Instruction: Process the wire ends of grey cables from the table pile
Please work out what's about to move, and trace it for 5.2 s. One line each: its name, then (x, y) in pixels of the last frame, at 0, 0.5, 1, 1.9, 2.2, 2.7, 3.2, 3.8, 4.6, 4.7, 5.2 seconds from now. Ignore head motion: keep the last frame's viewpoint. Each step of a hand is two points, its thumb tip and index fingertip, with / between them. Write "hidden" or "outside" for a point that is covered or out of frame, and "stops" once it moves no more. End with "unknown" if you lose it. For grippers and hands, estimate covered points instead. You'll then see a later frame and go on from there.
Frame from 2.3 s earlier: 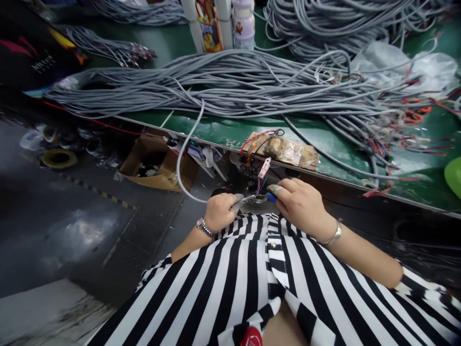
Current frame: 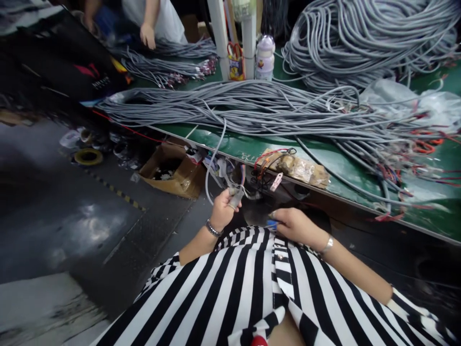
grey cable: (210, 166) (212, 165) (215, 162) (225, 158) (225, 156) (226, 157) (225, 160) (220, 149) stops
left hand: (241, 196)/(241, 196) (258, 219)/(252, 222) (265, 219)/(261, 218) (231, 206)/(241, 214) (235, 203)/(242, 212) (243, 209)/(248, 215) (253, 219)/(254, 223) (259, 199)/(261, 197) (265, 192)/(266, 191) (267, 192)/(267, 192) (270, 197)/(268, 197)
right hand: (273, 223)/(278, 230) (276, 217)/(273, 215) (271, 210)/(277, 204) (248, 202)/(246, 190) (254, 204)/(252, 198) (250, 207)/(247, 196) (272, 214)/(267, 218) (295, 188)/(288, 202) (283, 173)/(279, 186) (281, 172)/(278, 186) (286, 168)/(278, 184)

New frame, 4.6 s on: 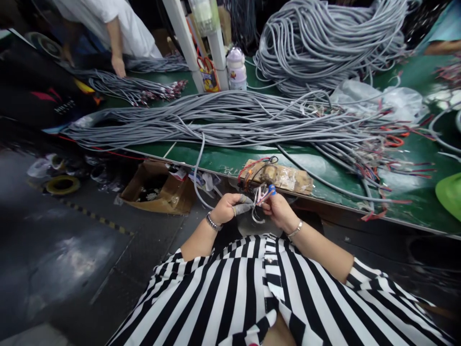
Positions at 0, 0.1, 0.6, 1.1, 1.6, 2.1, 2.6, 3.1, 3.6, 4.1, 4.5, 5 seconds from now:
grey cable: (197, 168) (197, 168) (197, 170) (200, 171) (200, 177) (190, 187) (191, 185) (169, 182) (185, 176) (187, 175) (190, 175) (194, 175)
left hand: (251, 209)/(253, 206) (253, 209)/(254, 207) (257, 213)/(256, 212) (255, 218)/(256, 216) (244, 236)/(244, 234) (244, 230)/(245, 226) (251, 237)/(245, 250) (240, 219)/(243, 215) (252, 208)/(253, 205) (253, 208)/(255, 204) (256, 211)/(256, 209) (253, 220)/(254, 218)
right hand: (267, 186)/(266, 199) (264, 186)/(264, 199) (269, 182)/(263, 198) (272, 187)/(269, 203) (269, 198)/(263, 210) (247, 226)/(247, 224) (256, 235)/(262, 238) (281, 201)/(279, 213) (267, 185)/(262, 199) (267, 186)/(263, 200) (266, 186)/(266, 199) (271, 188)/(264, 202)

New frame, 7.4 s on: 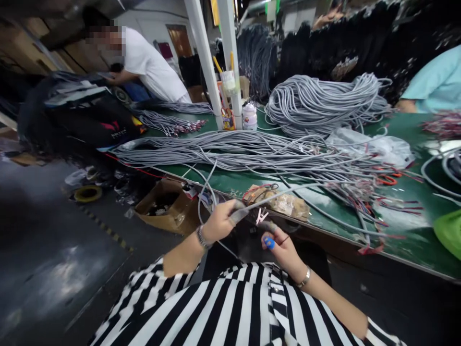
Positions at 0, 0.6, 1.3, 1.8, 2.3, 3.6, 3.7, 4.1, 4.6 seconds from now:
grey cable: (234, 212) (203, 242) (205, 216) (208, 219) (207, 216) (209, 215) stops
left hand: (247, 213)/(246, 215) (218, 265)/(218, 265) (228, 238)/(229, 246) (231, 242)/(231, 249) (227, 241)/(228, 247) (240, 247)/(236, 245) (235, 240)/(232, 243) (212, 236)/(211, 251) (227, 245)/(230, 249)
right hand: (266, 239)/(260, 227) (246, 233)/(246, 240) (238, 240)/(240, 235) (238, 230)/(239, 224) (238, 228)/(238, 234) (241, 241)/(241, 245) (241, 245)/(241, 250) (228, 244)/(224, 232) (233, 239)/(230, 237)

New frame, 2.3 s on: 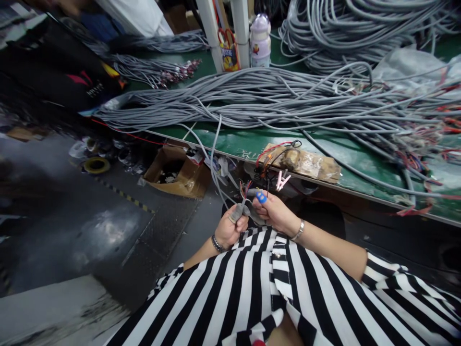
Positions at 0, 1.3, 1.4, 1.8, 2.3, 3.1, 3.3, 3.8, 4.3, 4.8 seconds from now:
grey cable: (218, 183) (219, 182) (219, 181) (216, 178) (219, 179) (218, 179) (219, 180) (217, 174) (218, 171) (218, 170)
left hand: (243, 207)/(244, 213) (257, 213)/(252, 211) (251, 206)/(248, 208) (226, 203)/(226, 217) (243, 212)/(245, 215) (251, 216)/(250, 217) (251, 214)/(250, 216) (256, 207)/(256, 204) (271, 187)/(268, 185) (273, 187)/(270, 187)
right hand: (255, 195)/(254, 200) (259, 207)/(258, 210) (259, 212)/(258, 215) (245, 212)/(239, 198) (250, 207)/(246, 204) (259, 196)/(265, 203) (266, 200)/(271, 209) (274, 210)/(274, 218) (290, 169)/(281, 183) (291, 167)/(278, 181)

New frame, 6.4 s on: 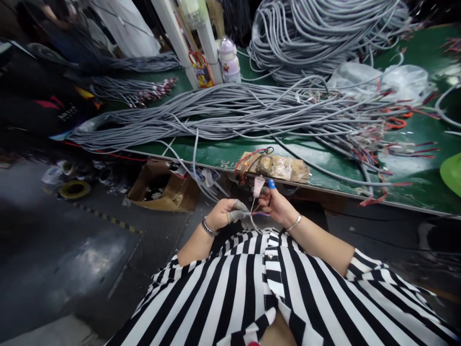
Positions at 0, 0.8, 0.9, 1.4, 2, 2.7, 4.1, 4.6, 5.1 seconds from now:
grey cable: (198, 183) (188, 179) (186, 179) (180, 187) (181, 185) (183, 184) (176, 175) stops
grey cable: hidden hidden hidden hidden hidden hidden hidden (225, 188) (201, 203)
left hand: (246, 216)/(247, 215) (224, 213)/(233, 212) (231, 212)/(235, 208) (248, 200)/(248, 201) (254, 203)/(253, 205) (222, 213)/(228, 213) (227, 137)/(228, 126) (261, 229)/(253, 224) (225, 231)/(226, 237)
right hand: (268, 178)/(265, 193) (261, 193)/(258, 195) (264, 186)/(259, 193) (261, 176)/(257, 190) (262, 176)/(257, 189) (264, 180)/(260, 191) (265, 190)/(264, 196) (251, 205)/(252, 208) (249, 216)/(244, 209)

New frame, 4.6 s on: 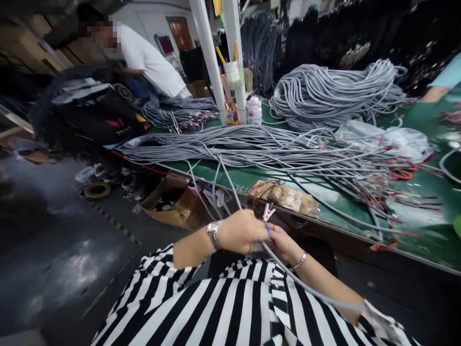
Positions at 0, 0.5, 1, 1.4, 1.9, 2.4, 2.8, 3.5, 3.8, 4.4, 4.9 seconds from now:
grey cable: (241, 209) (215, 220) (215, 213) (216, 213) (218, 203) (216, 217) (212, 217) (214, 216) (223, 205) (227, 206) (230, 210)
left hand: (270, 254)/(262, 248) (233, 252)/(232, 259) (242, 244)/(243, 232) (250, 229)/(249, 228) (224, 213)/(223, 221) (251, 238)/(253, 245) (249, 237)/(250, 243) (243, 230)/(243, 230) (231, 228)/(233, 236) (234, 232)/(235, 247) (225, 228)/(227, 247)
right hand: (261, 229)/(261, 233) (259, 240)/(254, 233) (249, 237)/(249, 234) (250, 244)/(250, 240) (252, 248)/(249, 247) (252, 236)/(253, 233) (251, 231)/(253, 231) (250, 250)/(241, 251) (249, 241)/(247, 239) (237, 228)/(239, 228) (246, 248)/(245, 247)

